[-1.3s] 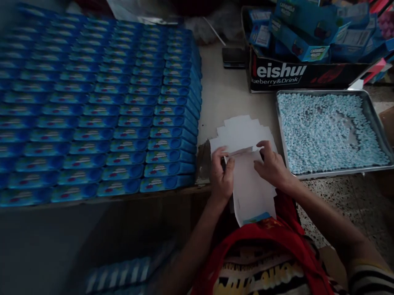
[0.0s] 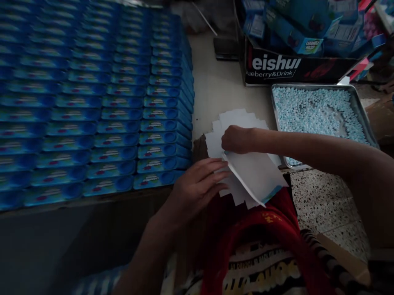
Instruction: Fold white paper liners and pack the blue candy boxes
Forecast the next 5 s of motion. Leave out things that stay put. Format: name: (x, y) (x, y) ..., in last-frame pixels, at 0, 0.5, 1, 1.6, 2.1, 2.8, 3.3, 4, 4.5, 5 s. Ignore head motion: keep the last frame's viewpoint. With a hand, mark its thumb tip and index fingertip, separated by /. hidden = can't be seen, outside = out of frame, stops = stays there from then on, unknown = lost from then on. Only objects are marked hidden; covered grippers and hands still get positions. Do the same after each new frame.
blue and white cardboard candy box: (254, 170) (238, 149) (236, 152) (234, 151) (238, 162) (243, 149) (239, 148) (275, 10) (261, 5) (261, 5)
blue and white cardboard candy box: hidden hidden hidden hidden hidden hidden hidden (242, 163) (243, 157) (253, 158)
left hand: (227, 181)/(231, 172) (242, 161)/(244, 165) (245, 170)/(241, 163) (237, 169)/(234, 168) (246, 140)/(246, 144) (239, 151)/(234, 155) (241, 162)/(235, 160) (230, 131)/(220, 114) (235, 126)/(226, 114) (228, 111)/(214, 84)

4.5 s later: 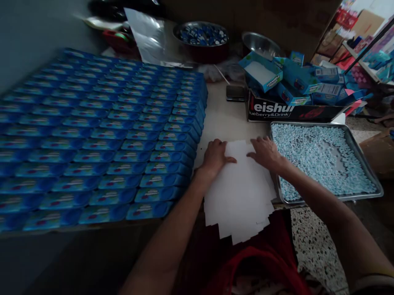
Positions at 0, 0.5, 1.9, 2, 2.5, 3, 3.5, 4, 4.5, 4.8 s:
blue and white cardboard candy box: (239, 190) (246, 196) (251, 193) (247, 198) (236, 202) (238, 201) (240, 204) stops
left hand: (235, 158)/(228, 147) (228, 151)/(219, 129) (229, 172)/(228, 155) (230, 179)/(231, 156) (218, 182)/(223, 163) (229, 170)/(227, 162) (233, 164)/(235, 164) (225, 157)/(228, 157) (229, 168)/(232, 160) (229, 168)/(232, 159)
right hand: (248, 151)/(252, 143) (263, 163)/(265, 146) (272, 168)/(273, 156) (265, 171)/(266, 160) (257, 181)/(250, 168) (252, 169)/(246, 166) (257, 171)/(250, 165) (251, 164)/(250, 153) (244, 159)/(240, 160) (239, 158)/(240, 152)

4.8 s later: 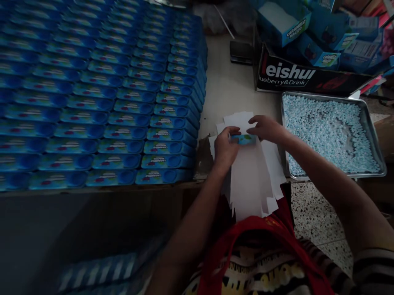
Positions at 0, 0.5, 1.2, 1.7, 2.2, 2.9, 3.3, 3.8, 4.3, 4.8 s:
blue and white cardboard candy box: (249, 175) (250, 175) (242, 180) (248, 184) (244, 169) (255, 177) (255, 178) (257, 177) (246, 165) (233, 151)
left hand: (236, 140)/(239, 130) (237, 141)/(237, 130) (215, 182)/(216, 171) (210, 194)/(214, 190) (229, 166)/(225, 147) (242, 157)/(239, 146) (239, 145)/(238, 147) (241, 155)/(235, 144) (235, 183)/(232, 167) (243, 165)/(240, 166)
right hand: (247, 129)/(247, 124) (244, 138)/(242, 137) (245, 138)/(241, 136) (287, 184)/(303, 204) (253, 147)/(246, 141) (253, 145)/(250, 144) (253, 145)/(250, 143) (243, 149)/(243, 146) unknown

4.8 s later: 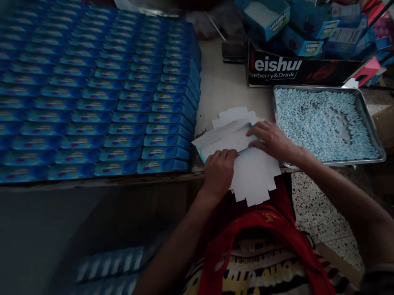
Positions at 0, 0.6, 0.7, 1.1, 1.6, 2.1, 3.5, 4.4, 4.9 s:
blue and white cardboard candy box: (226, 143) (229, 148) (229, 149) (229, 148) (234, 156) (236, 147) (323, 6) outside outside
left hand: (236, 155)/(235, 158) (238, 163)/(232, 161) (239, 164)/(231, 161) (232, 162)/(227, 164) (237, 131)/(242, 133) (235, 147)/(231, 148) (237, 131)/(232, 115) (233, 141)/(221, 127) (224, 127)/(214, 124)
right hand: (248, 139)/(249, 136) (243, 161)/(244, 160) (241, 161)/(244, 159) (235, 159)/(243, 156) (260, 152)/(253, 156) (248, 150)/(244, 147) (306, 22)/(312, 9) (252, 141)/(253, 124) (261, 135)/(264, 121)

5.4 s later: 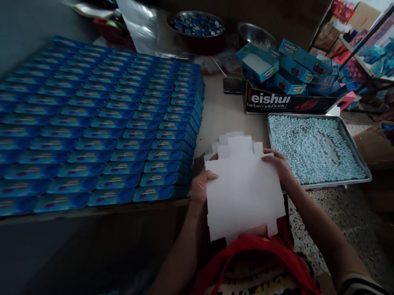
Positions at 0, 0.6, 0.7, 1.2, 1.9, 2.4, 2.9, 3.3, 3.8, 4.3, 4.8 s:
blue and white cardboard candy box: (244, 192) (241, 186) (241, 187) (241, 188) (236, 189) (236, 174) (238, 177) (242, 195) (247, 206) (246, 203) (248, 206)
left hand: (218, 172)/(224, 157) (226, 150)/(223, 145) (222, 146)/(228, 151) (230, 159)/(229, 146) (222, 171)/(216, 159) (226, 188)/(212, 178) (219, 168)/(219, 153) (229, 178)/(229, 168) (235, 179)/(237, 177) (228, 169)/(233, 173) (232, 182)/(234, 170)
right hand: (263, 158)/(259, 152) (244, 153)/(241, 143) (244, 154)/(241, 142) (235, 157)/(237, 154) (234, 153)/(233, 153) (266, 189)/(278, 200) (241, 155)/(239, 146) (254, 172)/(247, 162) (256, 179)/(249, 173) (253, 176)/(252, 166) (244, 173)/(244, 168)

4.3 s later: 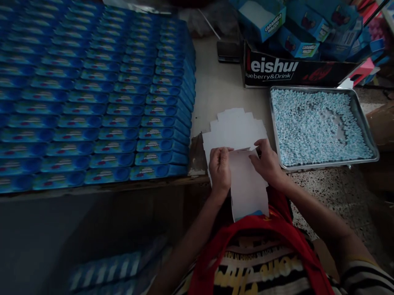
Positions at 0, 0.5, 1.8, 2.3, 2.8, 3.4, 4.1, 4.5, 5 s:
blue and white cardboard candy box: (247, 182) (249, 185) (247, 185) (239, 136) (237, 144) (238, 145) (231, 163) (237, 145) (234, 145)
left hand: (227, 148)/(233, 152) (233, 162)/(234, 149) (219, 181)/(230, 179) (235, 152)/(234, 154) (242, 144)/(237, 150) (242, 156)/(234, 156) (237, 140)/(234, 146) (229, 150)/(226, 153) (237, 159)/(233, 156)
right hand: (255, 156)/(254, 146) (245, 153)/(245, 147) (235, 153)/(234, 155) (254, 104)/(248, 103) (250, 152)/(245, 148) (242, 154)/(249, 151) (261, 153)/(254, 154) (253, 152)/(247, 151) (242, 158)/(241, 155)

